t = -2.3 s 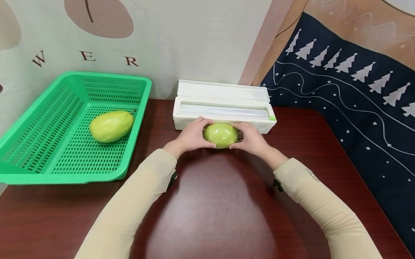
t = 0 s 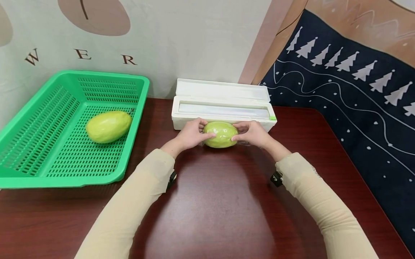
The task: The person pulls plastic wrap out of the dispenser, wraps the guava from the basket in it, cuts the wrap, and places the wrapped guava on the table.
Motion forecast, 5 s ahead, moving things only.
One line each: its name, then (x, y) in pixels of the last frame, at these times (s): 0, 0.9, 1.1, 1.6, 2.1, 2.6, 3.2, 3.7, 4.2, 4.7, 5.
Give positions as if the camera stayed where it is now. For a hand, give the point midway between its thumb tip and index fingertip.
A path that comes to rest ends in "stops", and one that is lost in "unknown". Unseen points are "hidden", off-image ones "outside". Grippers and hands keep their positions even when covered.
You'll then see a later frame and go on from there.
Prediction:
clear plastic wrap sheet: (224, 132) (224, 132) (225, 133) (242, 137) stops
right hand: (226, 133) (226, 133) (226, 133) (250, 119) (260, 118) (266, 118) (263, 118) stops

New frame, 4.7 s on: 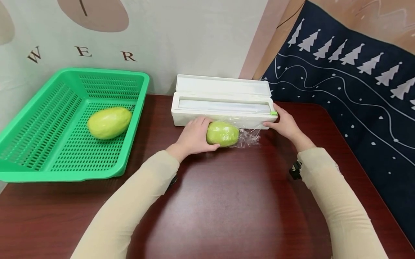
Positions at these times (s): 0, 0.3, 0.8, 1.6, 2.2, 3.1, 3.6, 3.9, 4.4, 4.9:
left hand: (210, 133) (211, 130) (211, 130) (211, 131) (213, 136) (229, 117) (260, 108) (267, 112) (265, 113) (263, 113)

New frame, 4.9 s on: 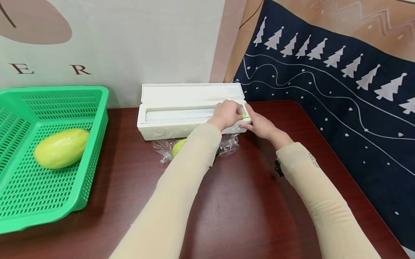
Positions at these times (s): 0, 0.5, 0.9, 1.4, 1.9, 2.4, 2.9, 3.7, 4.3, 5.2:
clear plastic wrap sheet: (227, 145) (227, 145) (227, 145) (227, 145) (227, 145) (227, 145) (227, 145) (227, 145) (198, 138) (194, 138)
small green cutter slider: (245, 116) (237, 117) (230, 117) (227, 117) (216, 118) (198, 119) (151, 120) hidden hidden hidden
left hand: (236, 116) (230, 117) (223, 118) (219, 119) (209, 120) (189, 120) (145, 121) (139, 118) (151, 124) (147, 120)
right hand: (237, 114) (235, 113) (236, 114) (236, 114) (236, 114) (235, 114) (236, 114) (235, 114) (236, 122) (236, 119)

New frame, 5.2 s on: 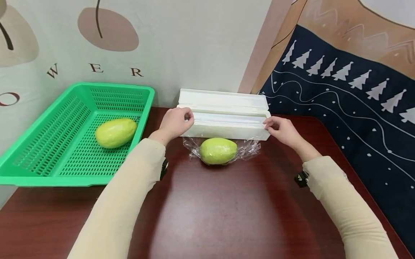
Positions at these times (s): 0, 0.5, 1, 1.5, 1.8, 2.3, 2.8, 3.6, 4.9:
green guava: (218, 151) (218, 151) (218, 151) (218, 151) (218, 156) (218, 154) (216, 151) (215, 147) (217, 142)
clear plastic wrap sheet: (226, 137) (225, 137) (225, 140) (224, 141) (221, 141) (217, 142) (217, 140) stops
left hand: (184, 119) (184, 123) (192, 125) (192, 119) (190, 119) (190, 122) (197, 127) (205, 136) (200, 137)
right hand: (261, 126) (252, 138) (247, 129) (242, 145) (236, 151) (230, 155) (231, 149) (231, 144) (224, 137)

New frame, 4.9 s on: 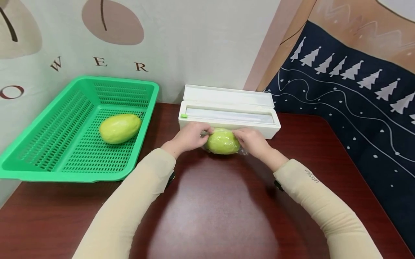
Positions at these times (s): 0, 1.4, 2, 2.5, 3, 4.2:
left hand: (205, 135) (208, 140) (212, 143) (209, 131) (202, 143) (217, 144)

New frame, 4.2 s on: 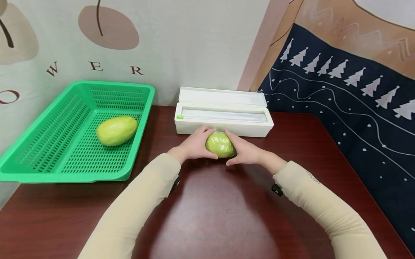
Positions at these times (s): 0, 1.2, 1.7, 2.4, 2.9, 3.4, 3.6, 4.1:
green guava: (220, 145) (220, 149) (218, 151) (218, 154) (216, 152) (220, 152) (218, 151) (223, 151)
clear plastic wrap sheet: (221, 142) (221, 147) (219, 149) (218, 152) (216, 151) (220, 152) (218, 151) (223, 151)
left hand: (212, 143) (210, 148) (207, 150) (206, 151) (202, 150) (206, 151) (205, 147) (211, 146)

